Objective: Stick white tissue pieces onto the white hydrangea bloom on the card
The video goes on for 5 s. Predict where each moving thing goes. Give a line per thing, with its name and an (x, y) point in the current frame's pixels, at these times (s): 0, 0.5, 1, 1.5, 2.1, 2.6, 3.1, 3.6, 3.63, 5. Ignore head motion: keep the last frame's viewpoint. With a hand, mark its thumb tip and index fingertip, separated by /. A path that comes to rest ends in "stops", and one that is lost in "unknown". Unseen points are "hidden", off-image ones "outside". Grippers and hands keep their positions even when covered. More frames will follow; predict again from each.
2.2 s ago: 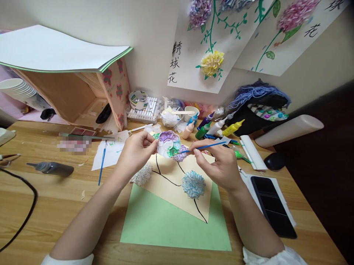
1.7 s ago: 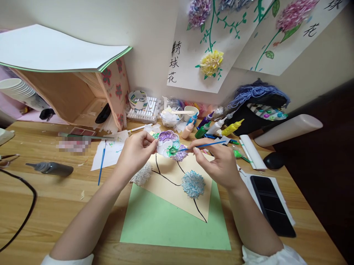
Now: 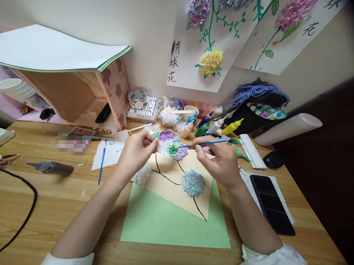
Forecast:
flower-shaped paint palette: (168, 144) (168, 144) (168, 145) (166, 145) (165, 144) (166, 144) (166, 144) (165, 142) (165, 142) (163, 139)
blue paintbrush: (205, 144) (204, 144) (199, 148) (197, 148) (200, 145) (198, 144) (197, 143) (205, 142) (205, 142) (209, 139)
left hand: (161, 139)/(156, 145) (161, 140)/(157, 145) (161, 141)/(157, 146) (158, 140)/(154, 145) (158, 140)/(154, 145) (157, 140)/(154, 145) (158, 140)/(156, 146) (157, 138)/(153, 143) (157, 138)/(153, 143) (154, 135)/(149, 141)
right hand: (197, 147)/(190, 149) (196, 149)/(188, 149) (192, 151)/(185, 152) (190, 150)/(185, 152) (192, 148)/(187, 149) (192, 147)/(187, 148) (192, 146)/(186, 149) (198, 144)/(192, 146) (198, 145)/(191, 147) (203, 140)/(197, 141)

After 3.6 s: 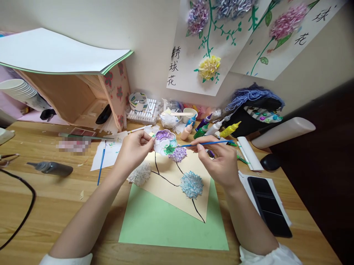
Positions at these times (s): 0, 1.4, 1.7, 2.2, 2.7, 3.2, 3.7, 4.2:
flower-shaped paint palette: (165, 143) (163, 140) (164, 141) (163, 140) (163, 141) (160, 138) stops
blue paintbrush: (204, 144) (208, 141) (201, 141) (204, 143) (201, 145) (207, 146) (210, 147) (214, 143)
left hand: (157, 139)/(153, 144) (154, 136)/(149, 142) (156, 137)/(151, 143) (155, 137)/(150, 142) (155, 137)/(151, 142) (151, 135)/(146, 139) (154, 135)/(147, 140) (156, 135)/(147, 138)
right hand: (196, 146)/(190, 148) (202, 141)/(196, 143) (198, 141)/(193, 142) (199, 144)/(194, 147) (196, 147)/(191, 149) (203, 147)/(196, 151) (207, 147)/(200, 152) (212, 142)/(204, 147)

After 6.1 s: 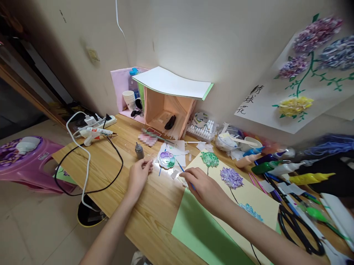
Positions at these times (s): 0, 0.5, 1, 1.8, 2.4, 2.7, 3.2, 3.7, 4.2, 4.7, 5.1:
blue paintbrush: (185, 174) (177, 161) stops
dark gray paint bottle: (139, 152) (139, 152) (139, 151) (230, 180) outside outside (294, 147) (288, 152) hidden hidden hidden
left hand: (153, 160)/(152, 162) (146, 157)/(135, 150) (145, 156)/(137, 151) (223, 186)/(226, 178) (293, 204)/(284, 195) (285, 198)/(281, 193) (274, 184)/(270, 181) (271, 181)/(267, 179) (273, 181)/(268, 179) stops
right hand: (189, 181)/(180, 179) (183, 175)/(174, 170) (178, 170)/(175, 167) (228, 198)/(231, 184) outside (333, 154)/(339, 149) (286, 154)/(288, 149) (284, 160)/(279, 152) (320, 156)/(308, 147) (312, 161)/(304, 156) (315, 162)/(306, 158)

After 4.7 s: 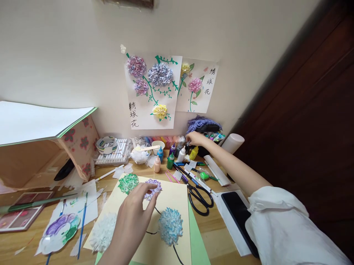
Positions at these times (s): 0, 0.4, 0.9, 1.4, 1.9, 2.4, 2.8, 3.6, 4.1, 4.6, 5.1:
flower-shaped paint palette: (60, 233) (60, 233) (60, 233) (60, 233) (60, 233) (60, 235) (60, 238) (67, 236) (63, 237) stops
peach paint bottle: (157, 165) (157, 165) (157, 165) (158, 164) (150, 173) (67, 227) (57, 217) (51, 226) stops
left hand: (157, 192)/(158, 189) (156, 192)/(157, 189) (155, 193)/(158, 193) (159, 201)/(162, 203) (139, 233)/(145, 235) (55, 242)/(64, 222) (51, 238)/(64, 223) (50, 239)/(66, 224) (46, 241)/(64, 226) stops
right hand: (191, 145)/(187, 143) (191, 145)/(187, 144) (162, 168)/(165, 165) (155, 170)/(158, 167) (145, 184)/(149, 179) (63, 241)/(66, 225) (39, 238)/(63, 217) (36, 246)/(55, 225) (34, 245)/(53, 228) (36, 245)/(55, 227) (31, 248)/(54, 229)

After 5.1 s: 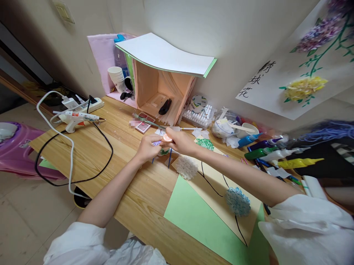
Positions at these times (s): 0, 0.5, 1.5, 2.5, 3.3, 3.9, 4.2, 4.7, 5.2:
peach paint bottle: (167, 138) (167, 138) (170, 137) (221, 128) (239, 142) stops
left hand: (161, 145)/(170, 142) (161, 144)/(169, 143) (165, 144)/(172, 140) (152, 136)/(150, 139) (157, 139)/(152, 140) (156, 140)/(152, 141) stops
right hand: (160, 142)/(169, 140) (160, 143)/(168, 140) (163, 142)/(171, 138) (226, 129)/(222, 130) (235, 144)/(240, 140) (233, 148)/(234, 144) (231, 148)/(239, 146) (230, 145)/(238, 144) (242, 150)/(240, 154)

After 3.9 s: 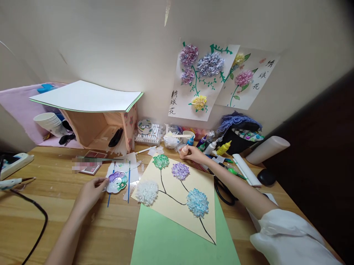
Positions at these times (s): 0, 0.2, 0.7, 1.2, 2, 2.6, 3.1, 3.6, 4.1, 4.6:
flower-shaped paint palette: (117, 182) (116, 182) (117, 182) (115, 182) (107, 181) (99, 179) (159, 163) (181, 163) stops
blue paintbrush: (129, 183) (129, 183) (129, 183) (129, 183) (127, 190) (128, 177) (222, 162) (222, 169) (217, 170) (216, 169)
right hand: (182, 157)/(182, 153) (181, 158)/(186, 153) (179, 155)/(185, 152) (185, 157)/(186, 161) (128, 187)/(132, 186) (132, 176)/(133, 179) (220, 160)/(213, 161) (218, 169)/(212, 172) (214, 171)/(209, 172) (213, 170)/(208, 173)

